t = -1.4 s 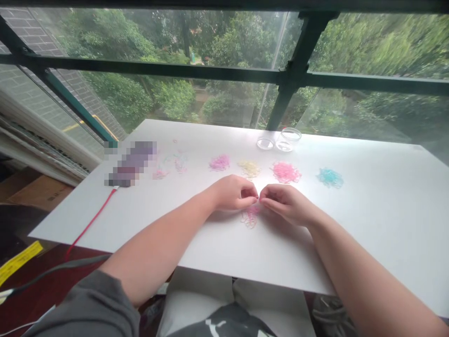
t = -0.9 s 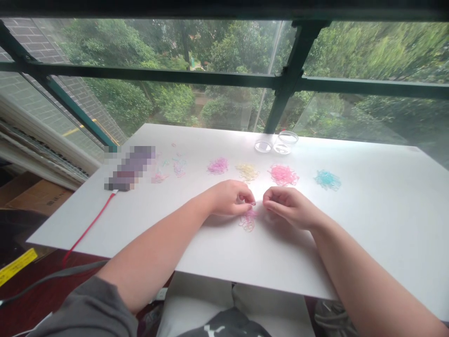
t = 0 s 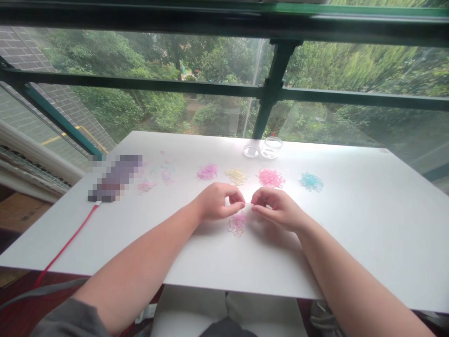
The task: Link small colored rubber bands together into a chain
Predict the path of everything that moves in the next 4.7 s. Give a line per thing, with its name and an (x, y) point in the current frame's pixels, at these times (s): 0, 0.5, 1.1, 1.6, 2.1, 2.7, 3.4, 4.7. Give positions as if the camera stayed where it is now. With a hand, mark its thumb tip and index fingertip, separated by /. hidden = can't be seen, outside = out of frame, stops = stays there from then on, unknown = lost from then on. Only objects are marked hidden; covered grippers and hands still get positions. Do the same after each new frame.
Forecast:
small pinkish-purple rubber band: (248, 204) (248, 203) (248, 202) (248, 201) (247, 193) (245, 194) (246, 195) (228, 186)
left hand: (241, 205)/(242, 207) (242, 204)/(242, 207) (241, 203)/(242, 206) (241, 207)/(242, 209) (240, 196)/(239, 197) (239, 195)/(239, 198) (242, 199)/(241, 199) (225, 186)/(226, 188)
right hand: (253, 208)/(254, 208) (253, 205)/(252, 203) (254, 204)/(255, 207) (255, 195)/(256, 199) (252, 197)/(253, 200) (252, 199)/(251, 199) (252, 199)/(252, 202) (252, 195)/(252, 200)

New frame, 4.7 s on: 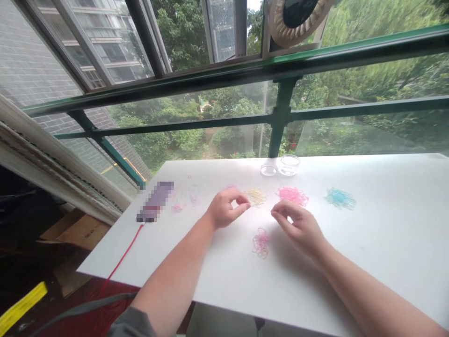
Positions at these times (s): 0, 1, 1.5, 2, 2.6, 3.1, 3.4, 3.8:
small pinkish-purple rubber band: (250, 205) (225, 190) hidden hidden hidden hidden hidden hidden
left hand: (248, 205)/(248, 208) (223, 190)/(226, 192) (225, 191)/(227, 186) (222, 193)/(229, 186) (227, 187)/(229, 183) (268, 222)/(268, 208) (266, 220)/(269, 216) (269, 223)/(269, 219)
right hand: (275, 214)/(276, 219) (274, 221)/(271, 225) (274, 220)/(270, 224) (267, 231)/(258, 230) (271, 221)/(269, 225) (271, 217)/(269, 219) stops

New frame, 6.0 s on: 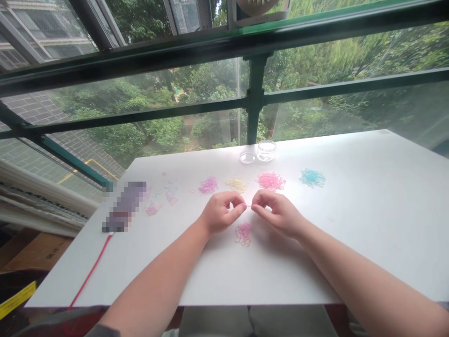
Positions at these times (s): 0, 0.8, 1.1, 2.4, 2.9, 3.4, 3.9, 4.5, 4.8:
left hand: (245, 207)/(244, 211) (245, 206)/(245, 211) (252, 212)/(252, 207) (247, 214)/(245, 215) (247, 214)/(244, 214) (246, 218)/(246, 219) (247, 215)/(246, 216) (251, 223)/(251, 222) (245, 217)/(244, 218)
right hand: (256, 208)/(257, 212) (256, 209)/(257, 212) (255, 210)/(257, 213) (258, 210)/(259, 211) (257, 210)/(257, 210) (260, 202)/(260, 204) (258, 201)/(258, 204) (262, 195)/(262, 199) (259, 198)/(259, 200)

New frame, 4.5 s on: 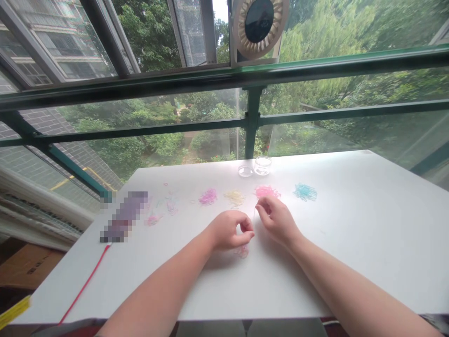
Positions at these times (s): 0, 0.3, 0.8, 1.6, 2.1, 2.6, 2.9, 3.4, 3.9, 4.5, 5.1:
small pink rubber band: (255, 220) (250, 217) (253, 221) (246, 217) (246, 218) (247, 220) (246, 221) (248, 217) (249, 215) (248, 220) (258, 204)
left hand: (249, 235)/(249, 234) (244, 229)/(243, 230) (244, 234)/(244, 234) (241, 219)/(239, 220) (242, 220)/(241, 223) (243, 223)/(242, 225) (241, 222)/(240, 223) (240, 221)/(237, 223) (242, 224)/(239, 225) (245, 220)/(244, 220) (232, 200)/(226, 204)
right hand: (259, 208)/(260, 211) (257, 210)/(257, 213) (259, 208)/(259, 211) (253, 217)/(254, 220) (254, 221)/(248, 214) (251, 220)/(249, 221) (253, 223)/(252, 225) (258, 214)/(258, 216) (259, 215)/(259, 218) (253, 222)/(254, 226) (261, 208)/(263, 211)

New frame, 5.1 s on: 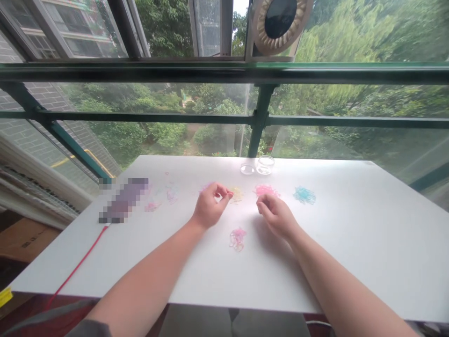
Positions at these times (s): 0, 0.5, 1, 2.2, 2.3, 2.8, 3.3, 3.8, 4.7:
small pink rubber band: (257, 202) (253, 204) (273, 198) hidden hidden hidden hidden hidden hidden
small pink rubber band: hidden hidden hidden hidden (244, 229) (245, 225) (245, 220) (244, 218) (240, 210)
left hand: (231, 195)/(226, 198) (244, 206)/(244, 204) (237, 207)/(238, 207) (237, 229)/(242, 228) (238, 228)/(242, 229) (238, 224)/(240, 225) (240, 219)/(241, 221) (240, 219)/(241, 220) (239, 210)/(235, 212)
right hand: (259, 205)/(261, 209) (259, 206)/(258, 209) (276, 199)/(274, 199) (251, 235)/(247, 235) (251, 232)/(247, 234) (254, 232)/(250, 233) (250, 228)/(249, 226) (250, 223)/(250, 226) (244, 214)/(245, 216)

